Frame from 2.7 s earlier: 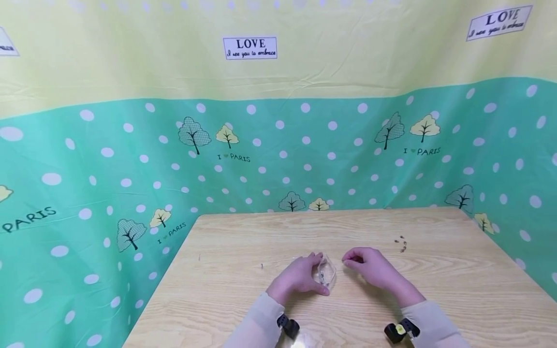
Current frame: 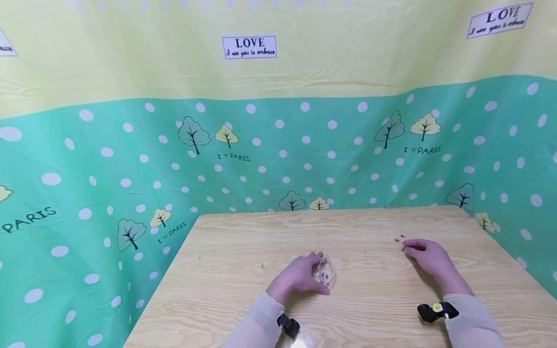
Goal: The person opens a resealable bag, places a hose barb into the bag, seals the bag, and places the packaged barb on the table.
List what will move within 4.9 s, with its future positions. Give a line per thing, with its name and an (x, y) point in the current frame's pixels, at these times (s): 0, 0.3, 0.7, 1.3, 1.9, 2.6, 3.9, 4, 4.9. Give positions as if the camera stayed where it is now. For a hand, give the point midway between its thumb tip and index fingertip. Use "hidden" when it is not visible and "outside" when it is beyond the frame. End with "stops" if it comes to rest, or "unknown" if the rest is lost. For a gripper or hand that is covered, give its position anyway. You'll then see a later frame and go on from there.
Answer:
small metal hose barb: (403, 250) (403, 250) (402, 250) (401, 250) (401, 251) (393, 250) (340, 259) (337, 261) (332, 263)
right hand: (406, 247) (405, 250) (405, 252) (403, 254) (404, 254) (394, 252) (339, 264) (338, 264) (331, 265)

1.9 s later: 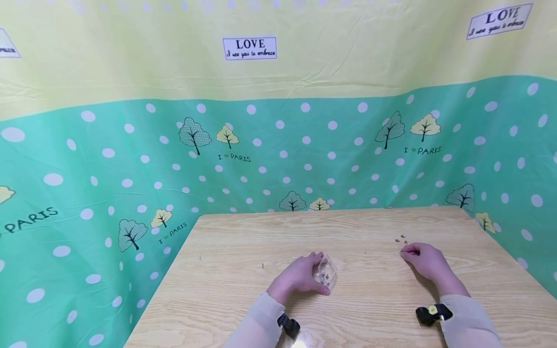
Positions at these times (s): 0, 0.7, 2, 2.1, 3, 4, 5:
small metal hose barb: (401, 251) (393, 250) (340, 259) (337, 261) (332, 263) hidden hidden
right hand: (404, 254) (394, 253) (339, 264) (338, 264) (331, 265) (363, 253) (407, 250)

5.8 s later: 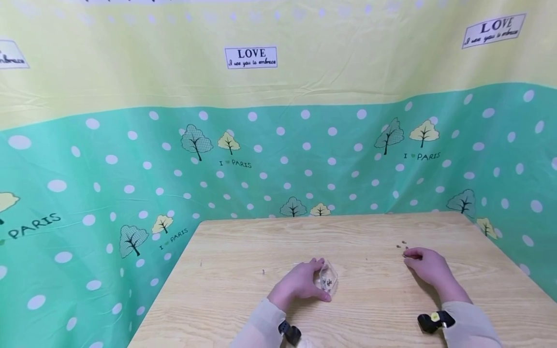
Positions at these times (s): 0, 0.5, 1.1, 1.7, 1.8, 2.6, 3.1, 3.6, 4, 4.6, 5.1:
small metal hose barb: (405, 254) (403, 257) (403, 257) (402, 258) (402, 258) (375, 256) (355, 261) (343, 265) (338, 268) (332, 267) (331, 266)
right hand: (406, 258) (405, 260) (405, 261) (404, 260) (404, 261) (376, 258) (355, 263) (343, 268) (338, 271) (333, 271) (331, 270)

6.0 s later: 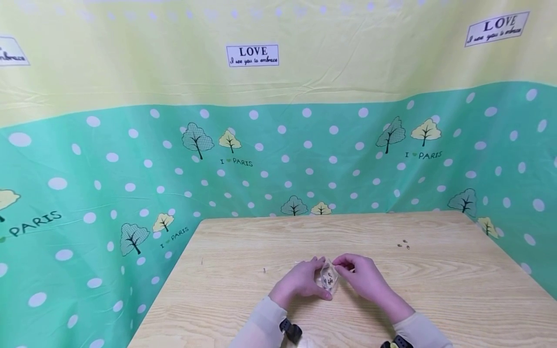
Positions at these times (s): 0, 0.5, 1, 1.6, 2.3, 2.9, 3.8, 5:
right hand: (333, 269) (342, 264) (362, 257) (402, 252) (420, 249) (411, 250) stops

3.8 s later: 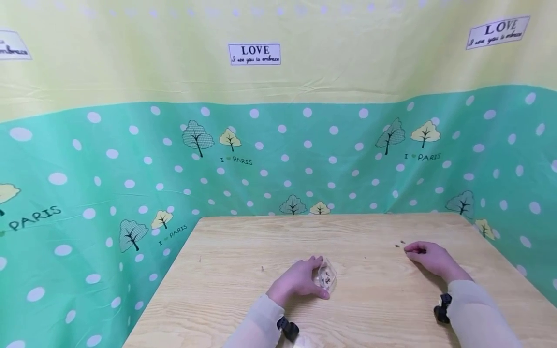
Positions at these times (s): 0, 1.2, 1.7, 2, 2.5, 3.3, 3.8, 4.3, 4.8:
small metal hose barb: (406, 250) (406, 252) (407, 250) (398, 250) (363, 253) (338, 257) (333, 262) (329, 264) hidden
right hand: (408, 254) (408, 253) (410, 249) (400, 251) (364, 257) (337, 261) (333, 266) (328, 267) (328, 268)

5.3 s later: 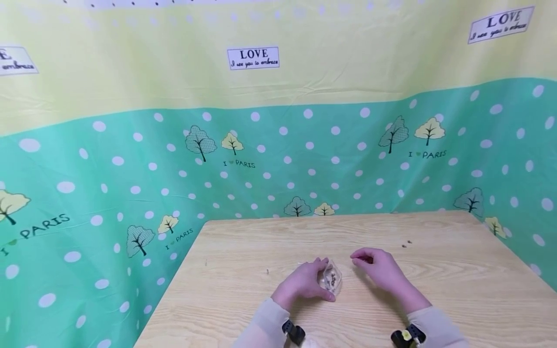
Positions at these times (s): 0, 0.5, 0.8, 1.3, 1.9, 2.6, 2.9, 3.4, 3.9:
right hand: (351, 261) (400, 252) stops

